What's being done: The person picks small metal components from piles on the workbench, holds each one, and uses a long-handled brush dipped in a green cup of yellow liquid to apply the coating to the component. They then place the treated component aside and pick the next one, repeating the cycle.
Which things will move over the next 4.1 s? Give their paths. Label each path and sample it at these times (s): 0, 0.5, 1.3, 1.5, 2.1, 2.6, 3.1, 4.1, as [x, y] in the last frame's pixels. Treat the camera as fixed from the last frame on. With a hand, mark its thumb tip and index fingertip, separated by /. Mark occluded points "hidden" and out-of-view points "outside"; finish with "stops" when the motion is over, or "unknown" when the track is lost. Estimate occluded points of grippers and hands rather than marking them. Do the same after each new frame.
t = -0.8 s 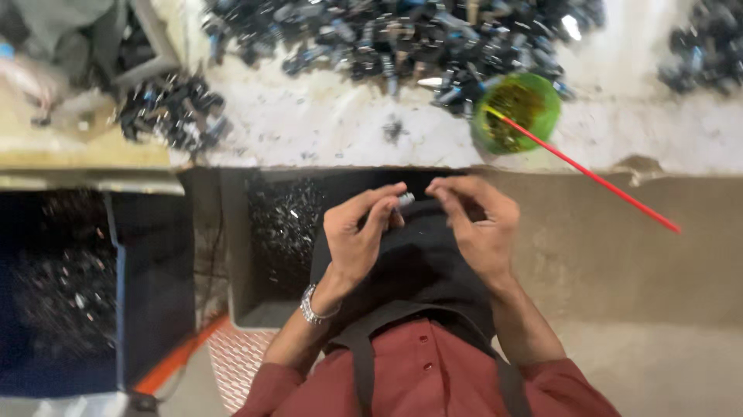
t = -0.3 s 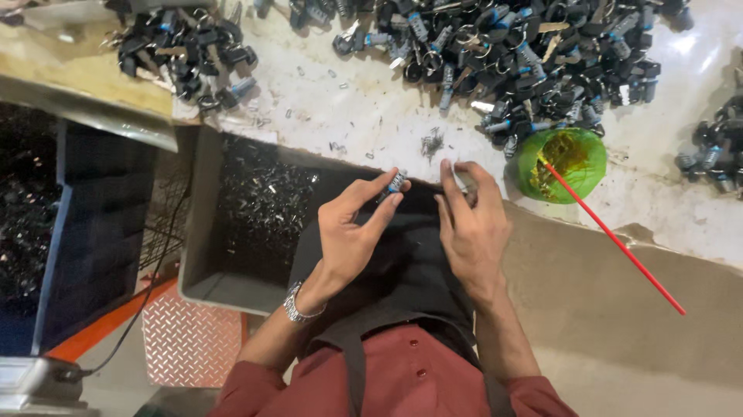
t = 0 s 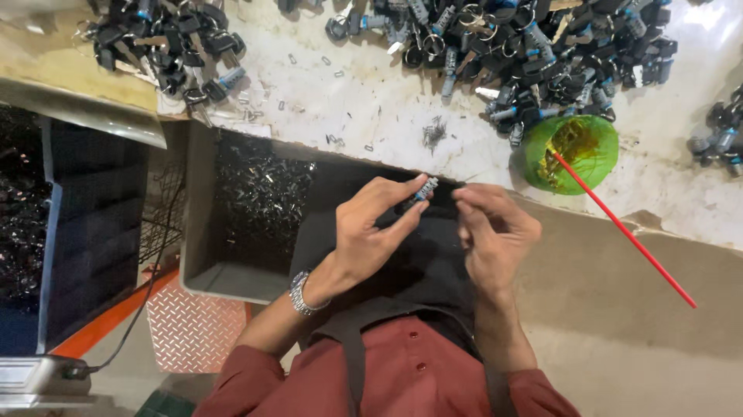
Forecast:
long red-handled brush: [625, 228] [625, 228] [661, 244] [594, 234] [557, 248] [656, 248] stops
small silver and blue lock cylinder with key: [425, 190] [438, 209] [442, 206] [451, 196] [454, 198] hidden hidden hidden
small silver and blue lock cylinder with key: [449, 79] [449, 79] [449, 79] [449, 79] [449, 79] [449, 79] [416, 79] hidden
left hand: [420, 206]/[419, 175] [432, 223]/[433, 199] [438, 215]/[442, 189] [446, 209]/[445, 183] [451, 211]/[450, 184] [407, 162]/[400, 143] [418, 89]/[409, 63] [403, 150]/[422, 149]
right hand: [465, 203]/[468, 196] [451, 208]/[459, 204] [658, 260]/[630, 241] [629, 251]/[600, 237] [607, 248]/[577, 233] [572, 205]/[556, 206] [435, 185]/[454, 148] [465, 143]/[464, 138]

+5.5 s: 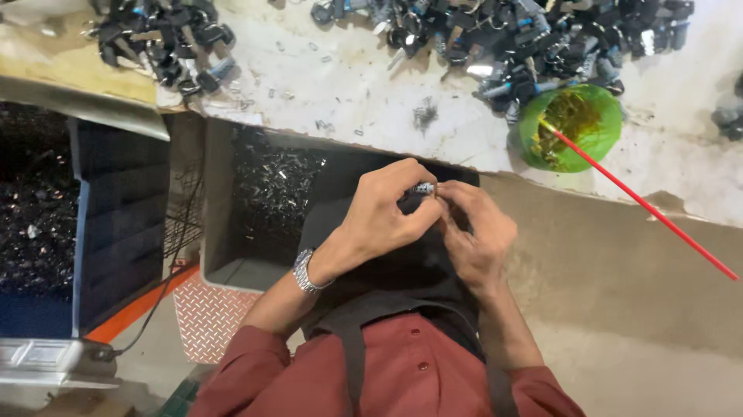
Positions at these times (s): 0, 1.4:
small silver and blue lock cylinder with key: [423, 188] [413, 160]
left hand: [438, 199]/[434, 183] [426, 162]/[414, 153]

